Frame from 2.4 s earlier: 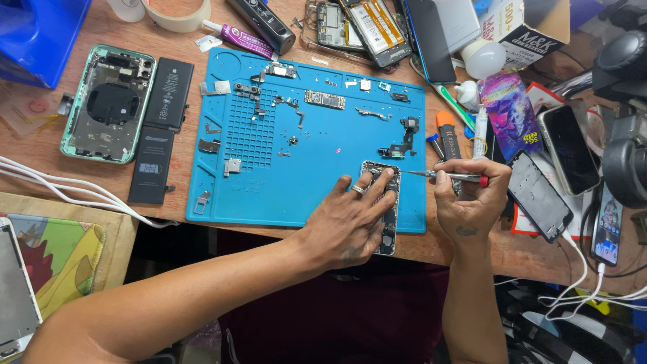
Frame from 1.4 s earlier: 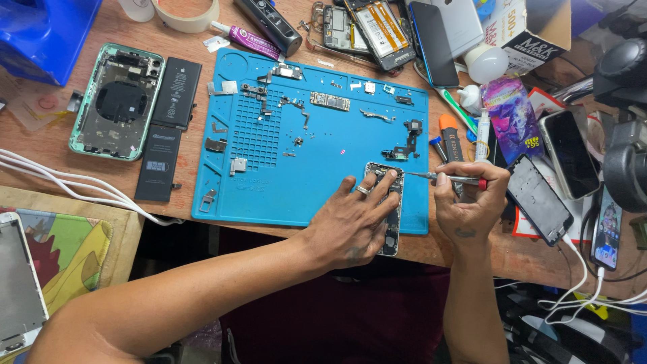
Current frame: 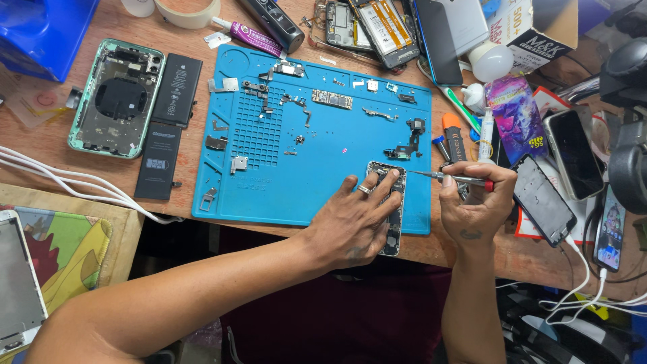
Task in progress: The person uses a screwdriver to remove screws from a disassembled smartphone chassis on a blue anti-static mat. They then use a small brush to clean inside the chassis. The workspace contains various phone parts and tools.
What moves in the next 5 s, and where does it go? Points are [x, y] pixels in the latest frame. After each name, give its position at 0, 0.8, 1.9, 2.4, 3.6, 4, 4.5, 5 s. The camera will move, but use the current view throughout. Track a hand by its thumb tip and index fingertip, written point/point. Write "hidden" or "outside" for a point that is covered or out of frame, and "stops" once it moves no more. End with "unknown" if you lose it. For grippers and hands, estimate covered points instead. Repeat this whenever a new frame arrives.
silver precision screwdriver with red cap: [451, 178] [452, 177] [456, 176] [457, 180] [440, 186] stops
left hand: [379, 228]/[395, 192] [380, 227]/[396, 191] [380, 228]/[395, 190] [385, 203]/[383, 180] [388, 199]/[383, 196] stops
right hand: [447, 176]/[475, 169] [448, 171]/[478, 165] [456, 171]/[486, 167] [459, 174]/[488, 162] [441, 179]/[466, 167] [440, 181]/[466, 168] [439, 181]/[465, 167] [427, 186]/[460, 165]

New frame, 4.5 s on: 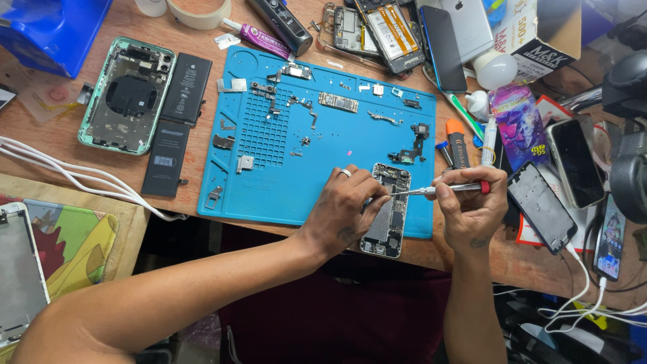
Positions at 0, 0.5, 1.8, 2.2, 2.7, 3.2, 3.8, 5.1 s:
silver precision screwdriver with red cap: [441, 189] [440, 189] [458, 181] [455, 181] [449, 175] [442, 167] stops
left hand: [389, 200]/[381, 200] [388, 200]/[381, 199] [392, 228]/[391, 202] stops
right hand: [441, 185]/[467, 172] [428, 190]/[462, 171] [446, 179]/[484, 166] [443, 176]/[481, 166] [425, 169]/[455, 149] [420, 164]/[448, 141] [430, 166]/[449, 153] [428, 168]/[456, 154]

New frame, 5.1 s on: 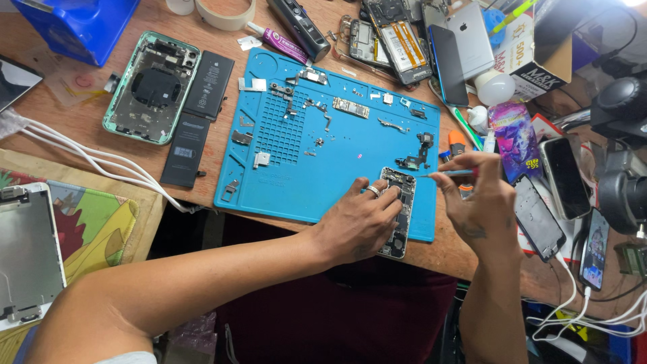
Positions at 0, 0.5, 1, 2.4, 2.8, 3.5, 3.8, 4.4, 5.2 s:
silver precision screwdriver with red cap: [450, 173] [394, 136] [403, 138] [432, 158] stops
left hand: [393, 225]/[392, 204] [388, 226]/[395, 203] [395, 218]/[397, 202] [379, 175]/[375, 175] stops
right hand: [434, 172]/[462, 159] [385, 139]/[409, 127] [396, 140]/[421, 131] [424, 157]/[450, 139] [425, 157]/[450, 139] [430, 156]/[458, 138] stops

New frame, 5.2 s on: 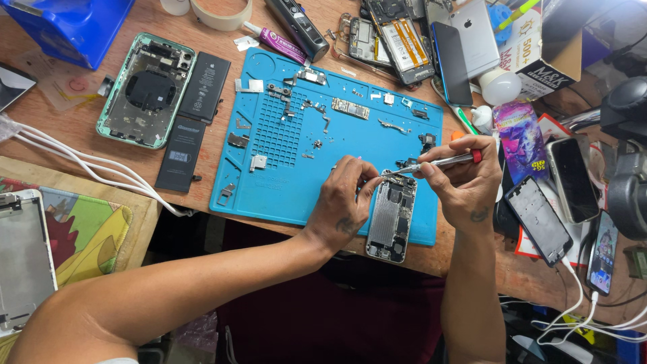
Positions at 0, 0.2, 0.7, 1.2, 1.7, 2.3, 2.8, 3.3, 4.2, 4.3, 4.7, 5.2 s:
silver precision screwdriver with red cap: [433, 164] [434, 164] [432, 164] [432, 165] [434, 164] [456, 171] [451, 171] stops
left hand: [379, 180]/[372, 181] [376, 180]/[372, 179] [377, 180]/[373, 179] [377, 180]/[374, 179] [384, 183]/[373, 172] [385, 213]/[385, 192] stops
right hand: [427, 163]/[456, 145] [428, 162]/[457, 144] [425, 163]/[454, 145] [426, 164]/[454, 146] [427, 162]/[455, 146] [446, 167]/[475, 155] [441, 166]/[464, 150] [433, 170]/[459, 155] [433, 166]/[456, 158] [434, 166]/[456, 161] [432, 162]/[453, 162] [429, 165]/[456, 158]

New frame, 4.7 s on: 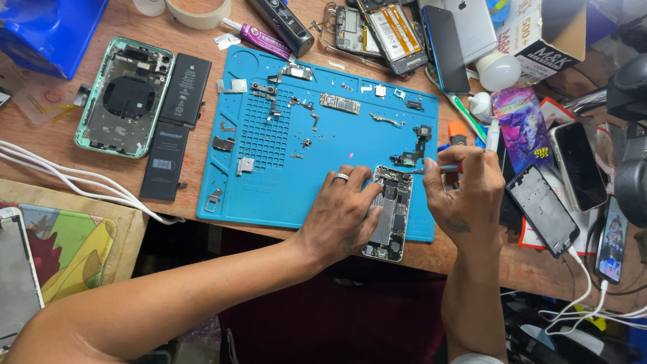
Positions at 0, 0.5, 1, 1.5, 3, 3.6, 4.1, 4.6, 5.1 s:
silver precision screwdriver with red cap: [441, 169] [440, 170] [393, 139] [379, 135] [422, 153] [424, 155] [422, 156] [445, 152] [449, 159]
left hand: [376, 210]/[375, 192] [377, 211]/[375, 192] [374, 213]/[372, 203] [374, 211]/[372, 201] [367, 171]/[360, 173] [368, 175]/[362, 179] [369, 179]/[364, 182] [373, 184]/[361, 168] [376, 213]/[379, 202]
right hand: [425, 159]/[447, 158] [422, 161]/[450, 154] [387, 142]/[411, 131] [374, 137]/[395, 125] [419, 148]/[446, 131] [418, 151]/[444, 132] [414, 154]/[438, 133] [438, 149]/[466, 133] [439, 152]/[460, 138]

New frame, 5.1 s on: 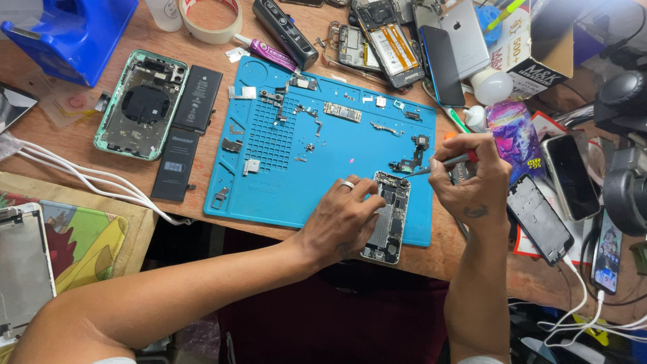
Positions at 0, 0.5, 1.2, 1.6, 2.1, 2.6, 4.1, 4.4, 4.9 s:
silver precision screwdriver with red cap: [443, 165] [434, 164] [430, 166] [429, 168] [431, 165] [429, 165] [438, 164] [439, 158] [443, 154]
left hand: [374, 217]/[377, 205] [374, 217]/[376, 207] [372, 218]/[374, 214] [371, 217]/[373, 213] [373, 218]/[372, 215] [372, 220]/[374, 211] [370, 225]/[375, 205] [369, 229]/[378, 206] [389, 272]/[389, 232]
right hand: [434, 158]/[453, 144] [423, 159]/[437, 146] [411, 155]/[426, 141] [409, 161]/[429, 154] [414, 159]/[432, 148] [410, 163]/[426, 142] [422, 159]/[446, 143] [429, 151]/[460, 140] [435, 146]/[464, 135]

